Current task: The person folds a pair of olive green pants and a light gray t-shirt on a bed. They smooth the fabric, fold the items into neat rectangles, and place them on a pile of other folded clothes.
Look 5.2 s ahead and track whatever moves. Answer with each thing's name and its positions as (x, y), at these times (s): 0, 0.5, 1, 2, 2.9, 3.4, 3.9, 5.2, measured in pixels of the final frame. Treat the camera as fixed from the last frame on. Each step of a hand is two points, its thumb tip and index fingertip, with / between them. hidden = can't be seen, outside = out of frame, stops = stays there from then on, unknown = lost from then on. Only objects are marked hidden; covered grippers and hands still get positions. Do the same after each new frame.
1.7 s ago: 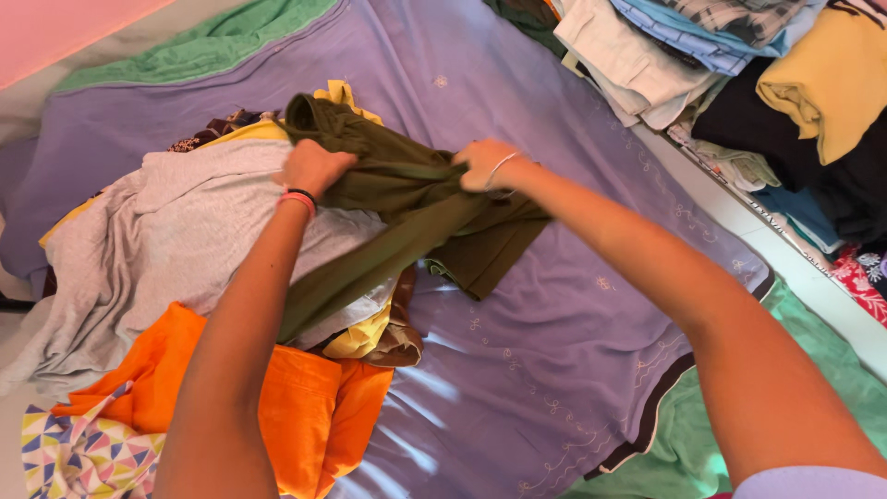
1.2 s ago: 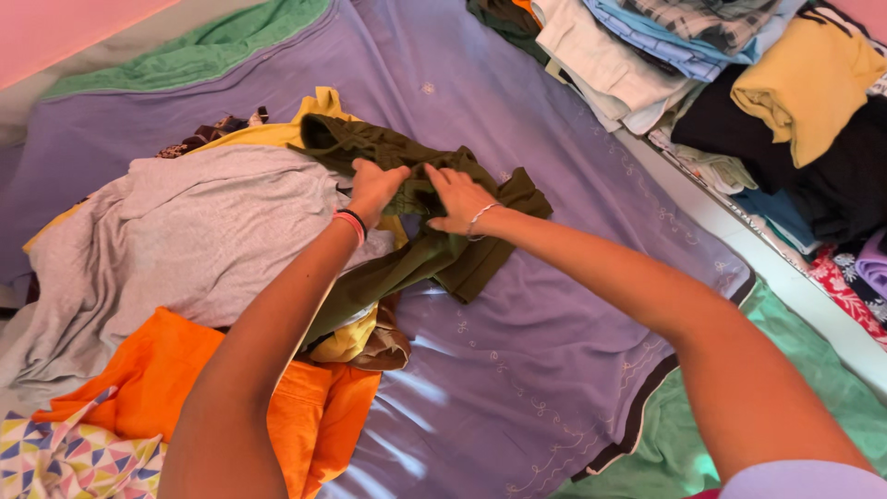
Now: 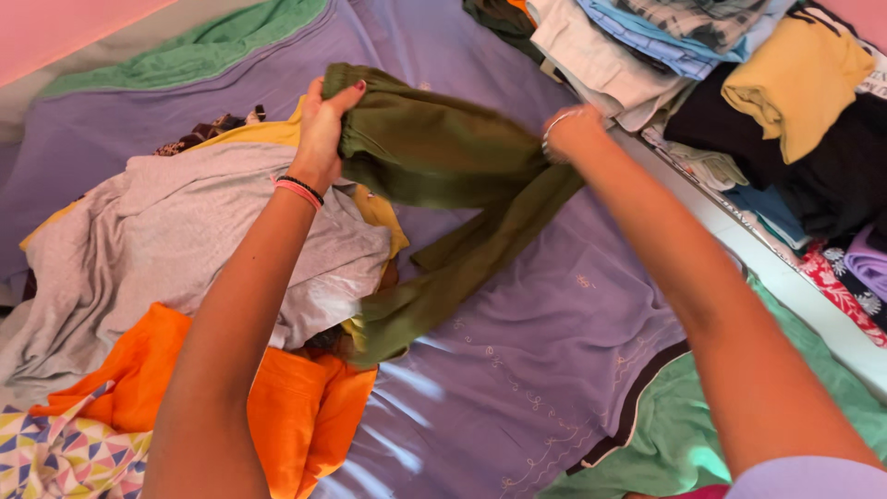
olive green cargo pants: (478, 169) (470, 177) (468, 182) (496, 186) (509, 193) (511, 196) (501, 192) (486, 209)
left hand: (359, 85)/(351, 74) (339, 157)/(350, 105) (367, 248)/(376, 221) (422, 258)/(415, 229) (358, 200)/(340, 194) (367, 218)/(353, 218) (342, 210)/(340, 202) (321, 209)/(326, 215)
right hand: (561, 156)/(562, 147) (517, 255)/(488, 201) (530, 270)/(509, 226) (601, 179)/(599, 169) (407, 183)/(391, 148) (403, 164)/(376, 148) (380, 133)/(365, 102) (535, 242)/(530, 241)

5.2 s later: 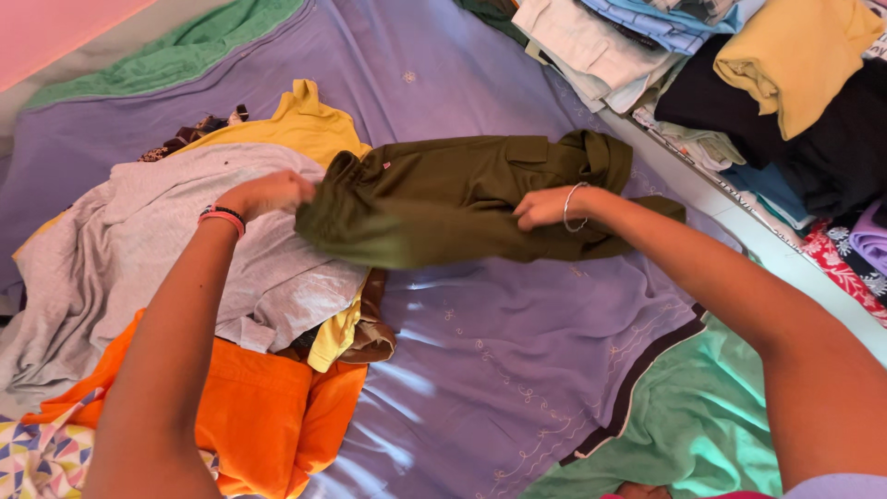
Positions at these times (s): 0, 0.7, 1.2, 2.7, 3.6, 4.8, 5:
olive green cargo pants: (478, 197) (475, 201) (481, 202) (474, 213) (475, 212) (456, 203) (441, 221)
left hand: (311, 203)/(317, 208) (321, 243)/(343, 241) (312, 163)/(330, 180) (352, 285)/(362, 262) (358, 202)/(337, 192) (291, 200)/(287, 186) (295, 212)/(264, 160)
right hand: (528, 229)/(523, 228) (521, 284)/(520, 251) (531, 223)/(533, 217) (542, 274)/(546, 263) (469, 216)/(455, 178) (462, 257)/(437, 233) (459, 259)/(446, 240)

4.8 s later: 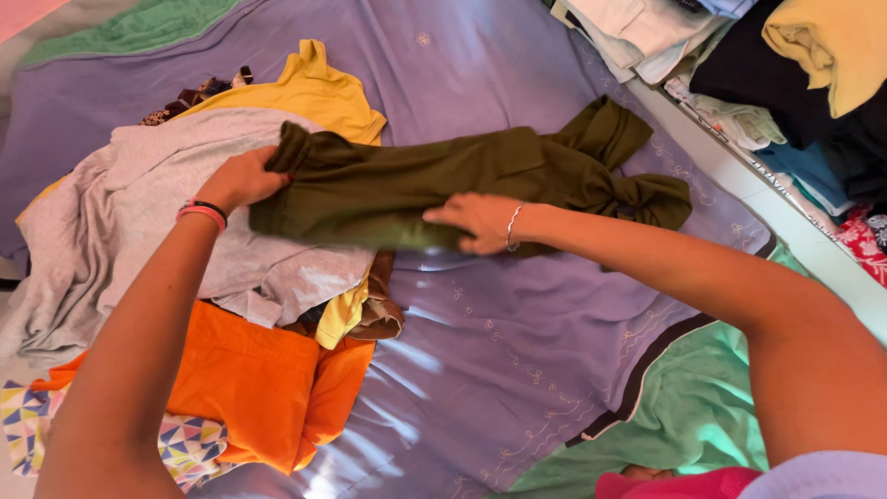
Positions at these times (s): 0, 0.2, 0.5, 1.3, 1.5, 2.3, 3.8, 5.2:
olive green cargo pants: (464, 180) (447, 200) (455, 196) (467, 205) (475, 213) (457, 209) (451, 232) (459, 231)
left hand: (292, 174)/(287, 158) (296, 186)/(263, 130) (363, 193)/(364, 152) (471, 162)/(481, 130) (479, 178)/(482, 158) (455, 159)/(451, 156) (408, 231)/(416, 225) (413, 232)/(419, 223)
right hand: (469, 238)/(444, 212) (465, 239)/(453, 219) (505, 189)/(495, 169) (571, 193)/(577, 167) (576, 202)/(570, 198) (573, 173)/(568, 160) (591, 228)/(589, 205) (598, 243)/(601, 241)

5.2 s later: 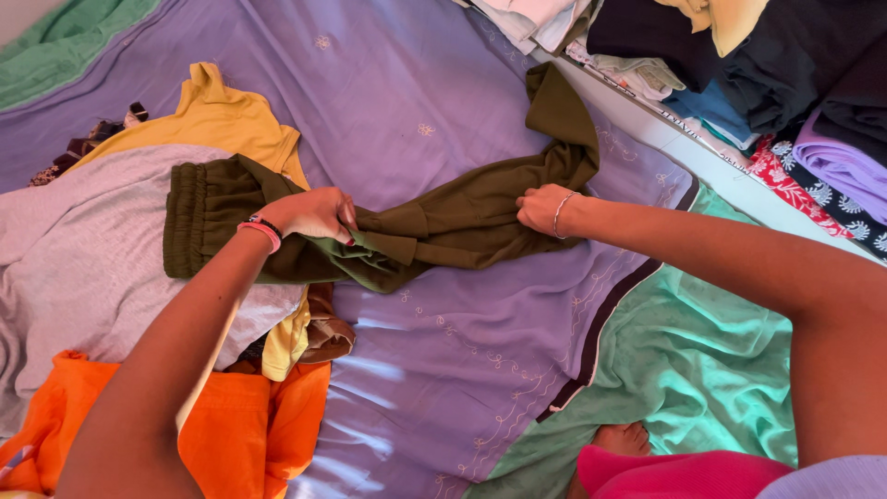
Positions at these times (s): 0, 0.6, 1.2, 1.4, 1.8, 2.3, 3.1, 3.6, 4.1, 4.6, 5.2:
olive green cargo pants: (395, 233) (391, 225) (437, 235) (430, 233) (411, 221) (402, 221) (397, 235) (388, 224) (367, 222) (363, 215) (360, 216)
left hand: (347, 243)/(353, 233) (335, 203)/(338, 199) (327, 193)/(333, 199) (339, 177)/(339, 176) (321, 163)/(323, 156) (530, 264)/(519, 238) (503, 292)/(517, 261) (524, 250)/(543, 204) (493, 245)/(484, 182) (495, 248)/(491, 199) (478, 134)/(476, 141)
right hand: (535, 220)/(538, 217) (547, 173)/(543, 164) (605, 166)/(603, 173) (576, 150)/(574, 154) (565, 175)/(557, 149) (598, 235)/(606, 210) (604, 263)/(603, 247) (545, 202)/(544, 186) (527, 154)/(533, 130) (522, 196)/(530, 189) (536, 223)/(540, 182)

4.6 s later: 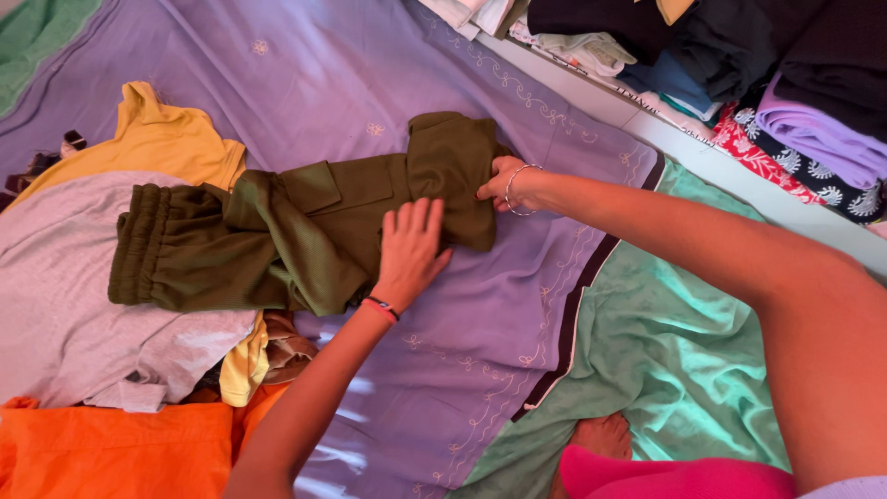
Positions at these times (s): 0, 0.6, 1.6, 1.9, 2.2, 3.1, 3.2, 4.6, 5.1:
olive green cargo pants: (312, 229) (309, 230) (310, 237) (312, 238) (313, 237) (314, 237) (313, 237) (324, 212) (307, 200)
left hand: (449, 250)/(437, 201) (420, 135)/(419, 143) (444, 144)/(469, 120) (454, 177)/(455, 150) (458, 172)/(455, 150) (449, 131)/(467, 103) (456, 126)/(462, 107) (341, 180)/(333, 162) (267, 167)/(266, 154)
right hand: (476, 192)/(485, 184) (493, 218)/(494, 177) (487, 141)/(471, 142) (482, 116)/(485, 124) (500, 156)/(508, 173) (472, 112)/(475, 103) (472, 111)/(469, 89) (475, 73)/(471, 52) unknown

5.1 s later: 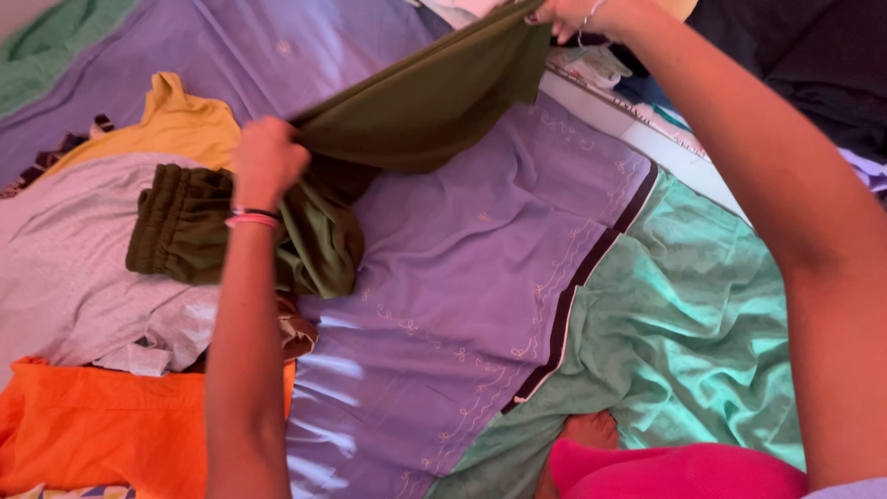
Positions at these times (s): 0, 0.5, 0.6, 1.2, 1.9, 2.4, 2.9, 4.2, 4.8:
olive green cargo pants: (326, 180) (317, 115) (325, 167) (341, 187) (349, 193) (337, 190) (289, 196) (339, 187) (297, 189)
left hand: (289, 145)/(289, 133) (273, 164)/(273, 159) (319, 227)/(319, 220) (385, 267)/(373, 260) (457, 230)/(438, 188) (424, 175)/(436, 159) (320, 204)/(353, 179) (425, 189)/(427, 163) (411, 209)/(414, 187)

